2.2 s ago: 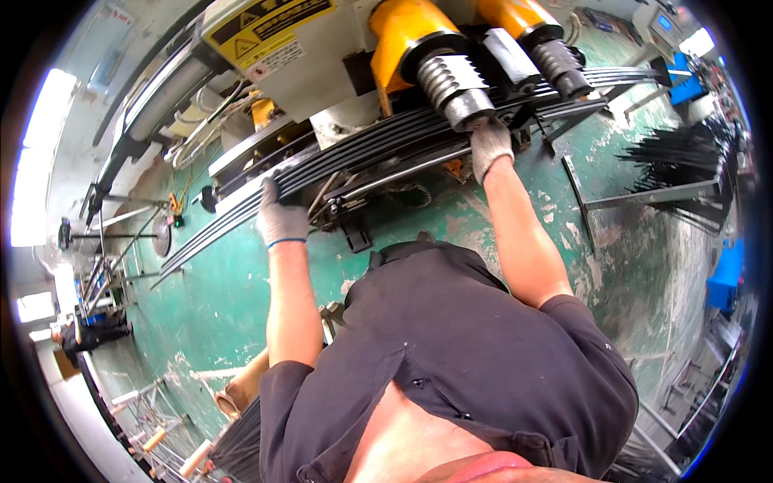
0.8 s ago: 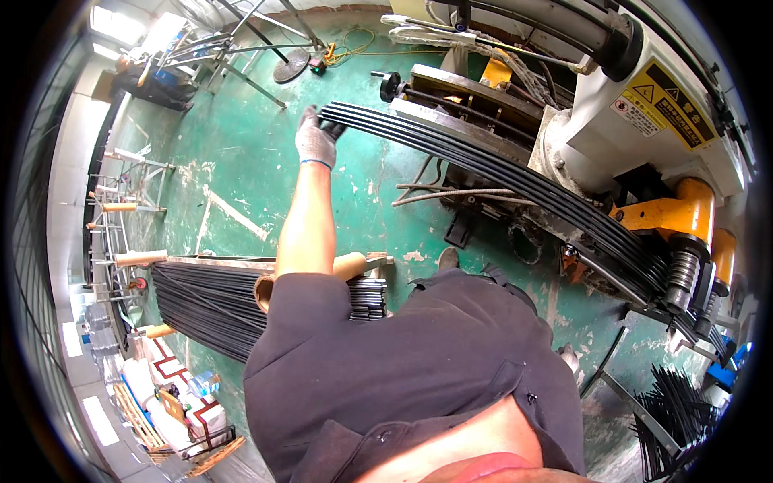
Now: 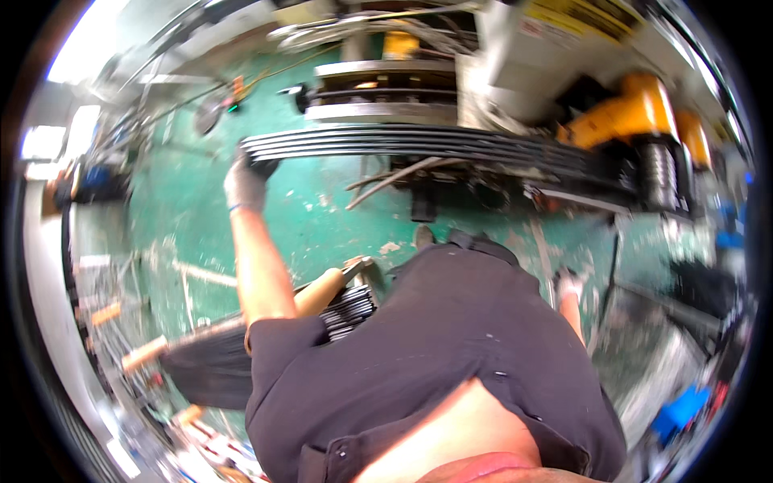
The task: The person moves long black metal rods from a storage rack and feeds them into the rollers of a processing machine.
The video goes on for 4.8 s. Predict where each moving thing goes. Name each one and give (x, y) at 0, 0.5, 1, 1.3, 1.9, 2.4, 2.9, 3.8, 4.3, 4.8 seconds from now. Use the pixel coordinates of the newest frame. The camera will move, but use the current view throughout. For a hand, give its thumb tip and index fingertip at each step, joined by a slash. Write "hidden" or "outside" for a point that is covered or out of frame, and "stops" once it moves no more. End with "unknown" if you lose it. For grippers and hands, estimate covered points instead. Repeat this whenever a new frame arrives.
bundle of long black metal rods: (495, 146) (551, 166) (503, 189) (502, 172) (546, 147) (565, 147) (668, 188) (675, 194) stops
left hand: (240, 148)/(250, 138) (226, 163)/(247, 146) (468, 183)/(477, 179) (481, 170)/(486, 167) (491, 175)/(498, 162) (473, 143)/(487, 127) (573, 38)/(544, 32) unknown
right hand: (561, 267)/(558, 269) (562, 243)/(561, 247) (590, 244)/(591, 245) (594, 241)/(593, 245) (587, 272)/(585, 275) (630, 219)/(629, 211) (674, 193)/(662, 181) (667, 168)/(663, 160) stops

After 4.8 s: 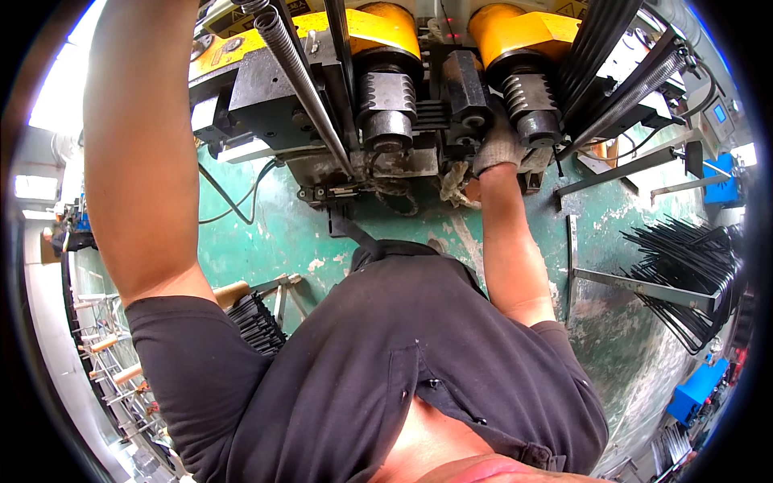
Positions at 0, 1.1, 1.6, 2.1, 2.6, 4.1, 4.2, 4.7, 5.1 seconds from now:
bundle of long black metal rods: (432, 115) (427, 125) (435, 124) (434, 125) (438, 231) outside outside outside outside
left hand: outside outside outside outside (126, 217)/(111, 197) outside outside outside outside
right hand: (496, 97)/(496, 93) (484, 115)/(481, 107) (480, 112)/(477, 106) (482, 111)/(476, 102) (513, 161)/(511, 151) outside outside (319, 458)/(314, 456) (316, 429)/(312, 427)

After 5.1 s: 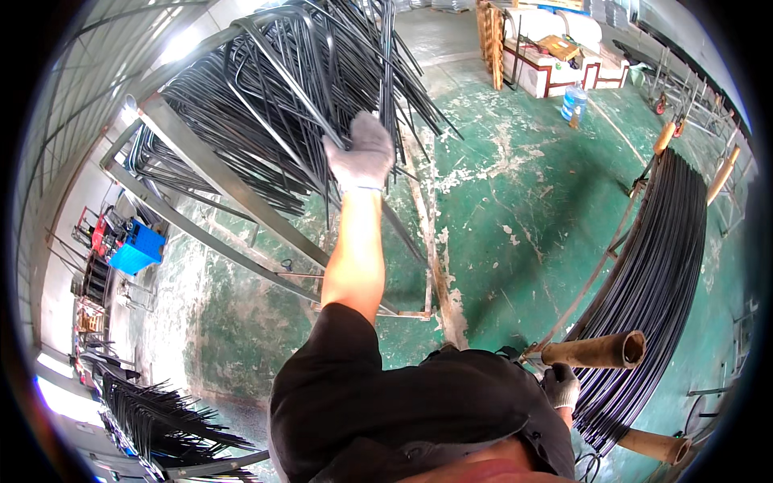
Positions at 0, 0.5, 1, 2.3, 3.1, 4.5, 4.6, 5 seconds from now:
bundle of long black metal rods: hidden hidden hidden (645, 354) (643, 358) outside outside outside
left hand: (330, 134)/(353, 119) (562, 280)/(559, 285) (637, 325)/(636, 318) (627, 419)/(634, 417) (606, 413)/(610, 410) unknown
right hand: (550, 373)/(554, 367) (559, 421)/(571, 420) (602, 382)/(618, 399) (604, 399)/(602, 400) (602, 406)/(605, 410) outside outside outside

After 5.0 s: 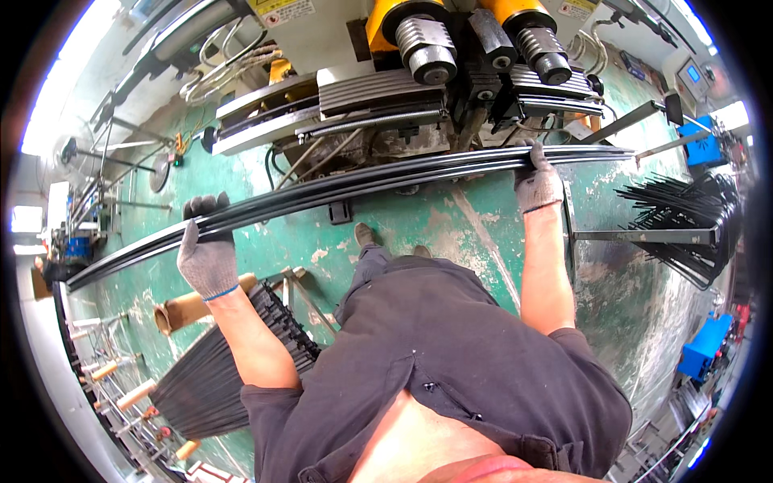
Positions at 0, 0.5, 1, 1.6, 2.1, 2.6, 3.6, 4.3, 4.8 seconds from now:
bundle of long black metal rods: (374, 179) (366, 113) (378, 98) (377, 96) (388, 99) (320, 112) (292, 125) (410, 132) (339, 179)
left hand: (191, 223)/(192, 203) (210, 147)/(227, 138) (228, 124)/(238, 116) (235, 125)/(246, 116) (263, 119)/(272, 110) (203, 152)/(218, 135) (145, 188)/(157, 180) (178, 200)/(192, 190) (357, 173)/(353, 162)
right hand: (538, 144)/(530, 140) (465, 88)/(466, 89) (469, 100)/(467, 95) (480, 103)/(473, 103) (491, 125)/(483, 130) (482, 170)/(479, 173) (470, 215)/(469, 222) (471, 209)/(472, 214) (511, 188)/(518, 177)

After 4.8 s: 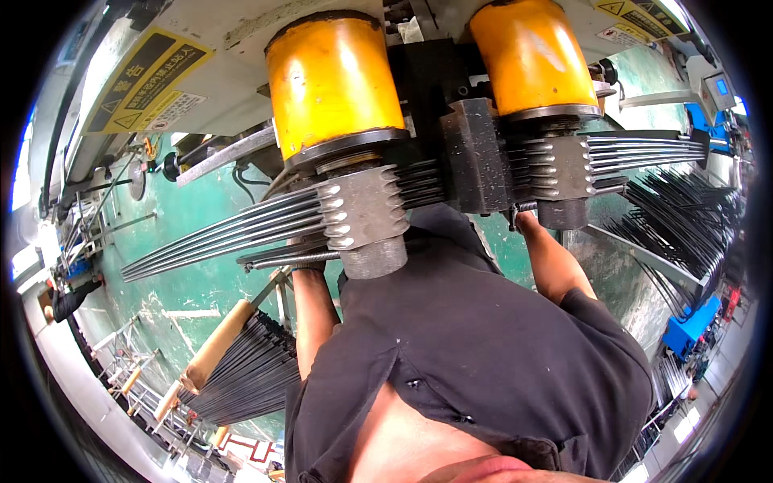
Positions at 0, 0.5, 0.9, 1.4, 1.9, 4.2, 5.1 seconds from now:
bundle of long black metal rods: (308, 215) (317, 150) (321, 123) (307, 139) (420, 120) (402, 121) (403, 140)
left hand: (322, 223)/(317, 209) (305, 214)/(312, 196) (251, 219)/(260, 202) (178, 247)/(194, 219) (83, 272)/(77, 244) unknown
right hand: (497, 203)/(506, 189) (485, 253)/(489, 256) (482, 271)/(486, 270) (466, 209)/(469, 192) (516, 152)/(502, 131) (494, 113)/(489, 95) (482, 131)/(478, 118)

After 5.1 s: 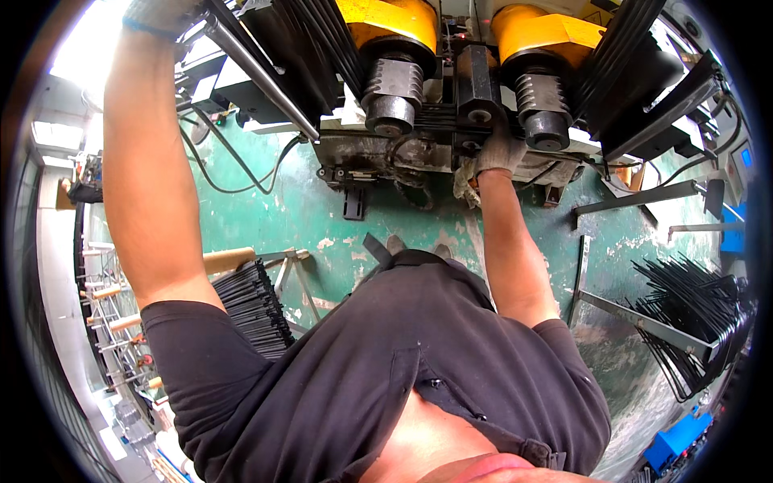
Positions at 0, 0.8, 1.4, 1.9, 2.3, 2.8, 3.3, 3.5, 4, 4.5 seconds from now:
bundle of long black metal rods: (437, 117) (437, 127) (318, 354) (240, 446) outside outside hidden hidden hidden hidden
left hand: outside outside (193, 435)/(192, 433) outside outside outside outside (245, 475)/(244, 472) (218, 416)/(214, 415) (218, 415)/(214, 414)
right hand: (496, 110)/(496, 103) (498, 117)/(494, 108) (336, 201)/(342, 186) (173, 393)/(174, 378) outside outside (295, 384)/(289, 378) (276, 336)/(265, 320) (270, 333)/(264, 318) (260, 328)/(262, 312)

